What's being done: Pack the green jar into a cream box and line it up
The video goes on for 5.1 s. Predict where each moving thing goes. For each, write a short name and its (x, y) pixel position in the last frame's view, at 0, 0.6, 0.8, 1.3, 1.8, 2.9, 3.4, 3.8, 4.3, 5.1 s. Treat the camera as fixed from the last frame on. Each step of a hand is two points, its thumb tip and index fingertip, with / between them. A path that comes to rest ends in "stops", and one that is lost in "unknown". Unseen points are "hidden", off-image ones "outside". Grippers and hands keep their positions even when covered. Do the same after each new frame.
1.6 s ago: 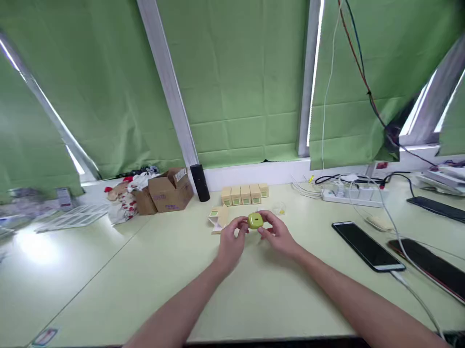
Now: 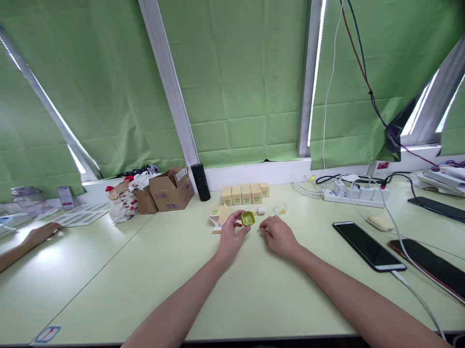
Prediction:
green square jar body: (248, 218) (246, 217) (245, 218) (244, 218) (246, 220) (251, 222) (251, 222) (252, 224) stops
left hand: (249, 225)/(245, 213) (247, 225)/(242, 212) (247, 225)/(242, 212) (243, 225)/(239, 212) (245, 227)/(243, 213) (250, 230)/(248, 215) (251, 230)/(248, 216) (251, 230)/(251, 217) (252, 233)/(254, 218) (254, 235)/(256, 219)
right hand: (266, 230)/(261, 231) (257, 225)/(252, 221) (257, 224)/(253, 223) (261, 232)/(255, 233) (260, 219)/(257, 217) (263, 215)/(262, 215) (260, 219)/(261, 216) (260, 223)/(256, 219) (263, 225)/(255, 225) (264, 226)/(258, 229)

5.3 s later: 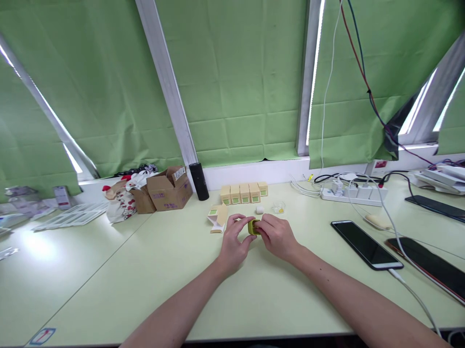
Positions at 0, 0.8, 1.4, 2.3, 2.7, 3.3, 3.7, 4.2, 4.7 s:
left hand: (252, 235)/(254, 219) (253, 236)/(255, 220) (251, 232)/(252, 217) (246, 224)/(248, 221) (249, 225)/(250, 227) stops
right hand: (262, 226)/(256, 229) (261, 227)/(256, 232) (263, 228)/(254, 225) (262, 226)/(255, 213) (261, 228)/(254, 216) stops

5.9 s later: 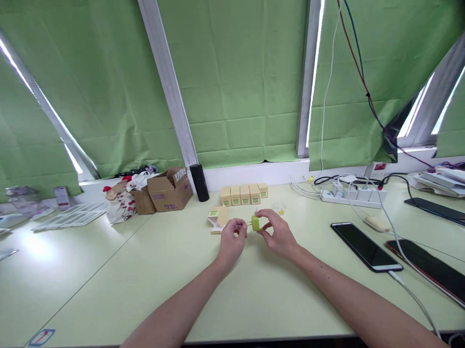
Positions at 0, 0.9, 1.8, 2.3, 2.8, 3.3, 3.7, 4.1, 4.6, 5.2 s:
left hand: (246, 224)/(245, 228) (248, 229)/(245, 216) (248, 230)/(250, 218) (248, 229)/(249, 217) (248, 229)/(249, 218) (249, 228)/(249, 216) (247, 227)/(248, 214) (248, 231)/(248, 215) (251, 232)/(251, 214) (252, 230)/(248, 216)
right hand: (262, 229)/(255, 218) (262, 228)/(255, 215) (261, 230)/(250, 223) (262, 229)/(249, 224) (263, 228)/(249, 225) (261, 228)/(249, 222) (259, 223)/(254, 220) (262, 213)/(260, 221) (260, 215)/(259, 226) (259, 220)/(261, 232)

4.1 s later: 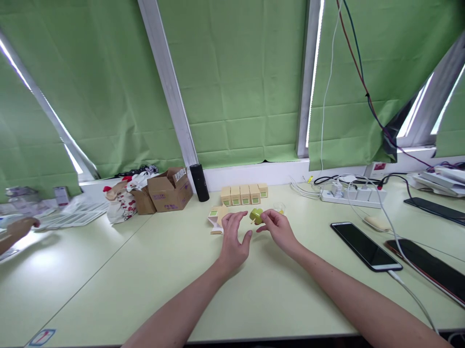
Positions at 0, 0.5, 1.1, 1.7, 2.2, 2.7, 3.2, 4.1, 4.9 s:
green square jar body: (256, 217) (254, 223) (251, 223) (246, 218) (245, 219) (244, 219) (245, 219) (244, 219) (247, 223)
small pale plastic stem: hidden (252, 224) (246, 221) hidden hidden hidden hidden (236, 227) (240, 227)
right hand: (261, 213)/(260, 221) (260, 215)/(259, 226) (259, 220)/(260, 232) (265, 220)/(262, 215) (264, 214)/(259, 211) (263, 208)/(261, 212) (262, 216)/(263, 212) (258, 223)/(258, 215) (256, 220)/(256, 221)

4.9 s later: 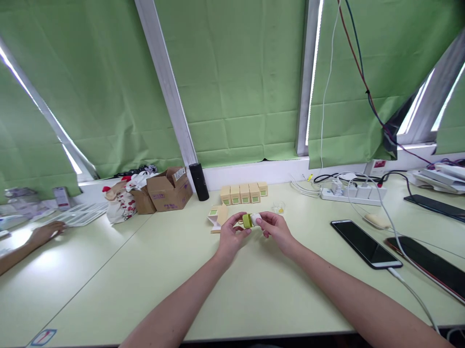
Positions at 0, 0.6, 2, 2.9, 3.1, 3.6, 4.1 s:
right hand: (256, 219)/(256, 220) (254, 221)/(254, 222) (251, 229)/(252, 216) (254, 229)/(248, 221) stops

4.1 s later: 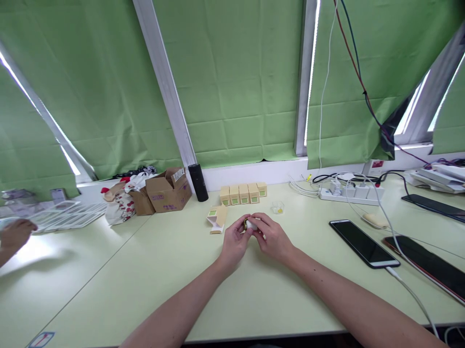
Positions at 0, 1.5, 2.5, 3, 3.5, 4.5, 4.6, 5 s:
green square jar body: (246, 224) (251, 217) (252, 224) (251, 221) (247, 218) (240, 213) stops
white rounded insert: (251, 225) (255, 212) hidden hidden (251, 221) (245, 218) stops
clear plastic jar cover: hidden hidden hidden hidden (276, 210) (267, 213) (264, 213) (263, 218)
left hand: (254, 227)/(252, 215) (244, 229)/(244, 212) (250, 229)/(251, 216) (253, 225)/(252, 222) (245, 217)/(250, 223) (239, 214)/(245, 219) stops
right hand: (257, 229)/(245, 219) (257, 219)/(256, 212) (259, 215)/(256, 225) (260, 215)/(257, 225) (279, 208)/(276, 204) (268, 209)/(269, 202) (269, 207)/(266, 205) (266, 209)/(264, 209)

